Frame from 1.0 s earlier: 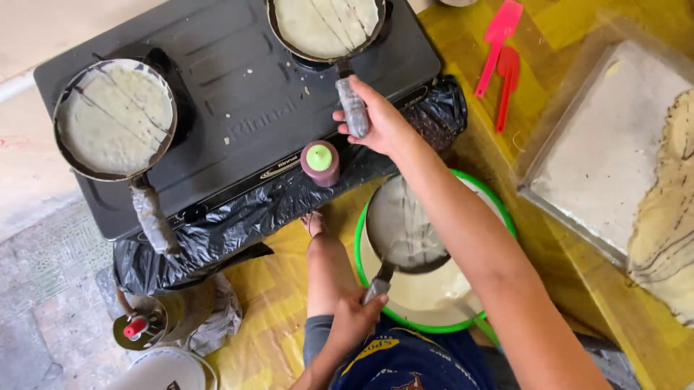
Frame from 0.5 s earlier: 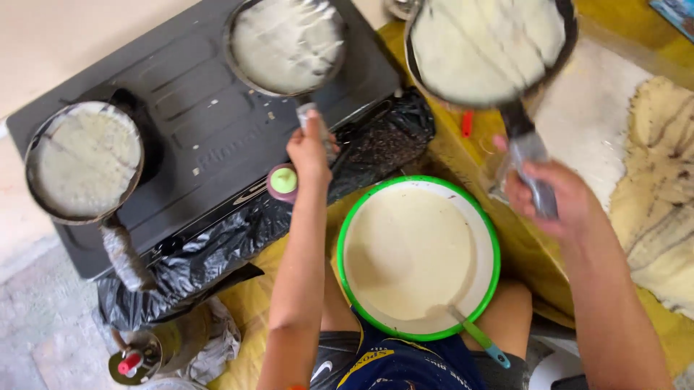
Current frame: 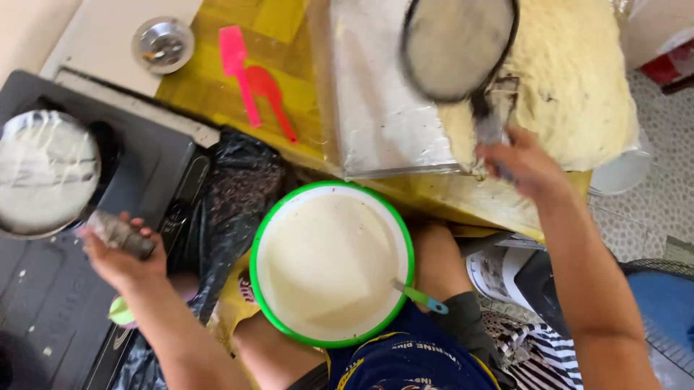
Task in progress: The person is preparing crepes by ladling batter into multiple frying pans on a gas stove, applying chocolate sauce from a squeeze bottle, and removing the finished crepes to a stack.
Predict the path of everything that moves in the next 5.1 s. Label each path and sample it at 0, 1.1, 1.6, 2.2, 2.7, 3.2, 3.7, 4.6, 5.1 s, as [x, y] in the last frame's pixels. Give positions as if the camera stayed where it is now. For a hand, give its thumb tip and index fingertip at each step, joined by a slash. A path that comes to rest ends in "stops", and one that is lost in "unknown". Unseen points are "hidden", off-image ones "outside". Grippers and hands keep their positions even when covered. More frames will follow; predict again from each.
black frying pan with wrapped handle: [460, 46] [396, 57] [84, 335] [157, 289] outside [220, 373] [299, 302] [180, 356] [297, 286]
chocolate squeeze bottle with green cap: [152, 300] [152, 300] [152, 300] [152, 300] [152, 300] [259, 343] [317, 322] [152, 297] [152, 297]
ladle with green handle: [410, 292] [410, 292] [410, 292] [410, 292] [410, 292] [410, 292] [410, 292] [397, 270] [389, 257]
cooked crepe with chocolate stripes: [460, 43] [491, 104] stops
left hand: [78, 234]/[121, 217] [341, 304]/[329, 287] [266, 369]/[257, 359] [261, 379]/[249, 353] outside outside [327, 384]/[336, 384] outside [309, 368]/[297, 388]
right hand: [484, 149]/[480, 142] [414, 97]/[421, 66] [328, 231]/[325, 223] [463, 61]/[460, 61] [240, 301]/[215, 244] [262, 374]/[232, 317] [346, 359]/[337, 314] [280, 289]/[277, 252] [436, 261]/[432, 260]

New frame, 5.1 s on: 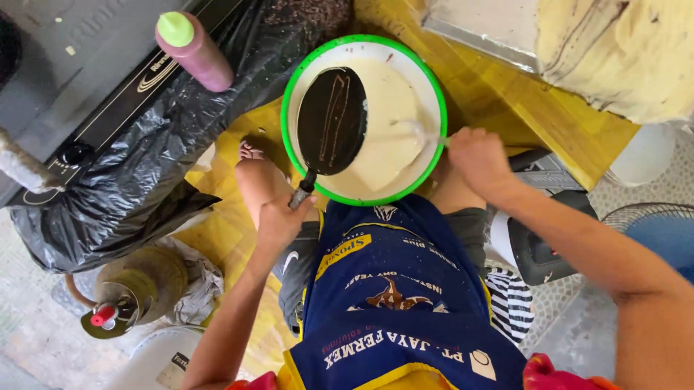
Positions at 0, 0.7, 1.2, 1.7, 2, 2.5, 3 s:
black frying pan with wrapped handle: [332, 120] [347, 97] [337, 87] [391, 94] [397, 113] [380, 102] [375, 105]
ladle with green handle: [425, 134] [405, 108] [410, 76] [422, 102] [433, 103] [469, 88] [429, 157]
left hand: [315, 200]/[296, 216] [321, 159]/[317, 177] [328, 170]/[338, 185] [364, 151]/[361, 173] [366, 173]/[354, 187] [350, 179]/[335, 187] [316, 170]/[305, 186]
right hand: [468, 153]/[465, 151] [474, 148]/[466, 128] [479, 126]/[470, 100] [481, 152]/[477, 129] [479, 150]/[482, 130] [504, 150]/[513, 125] [465, 183]/[450, 172]

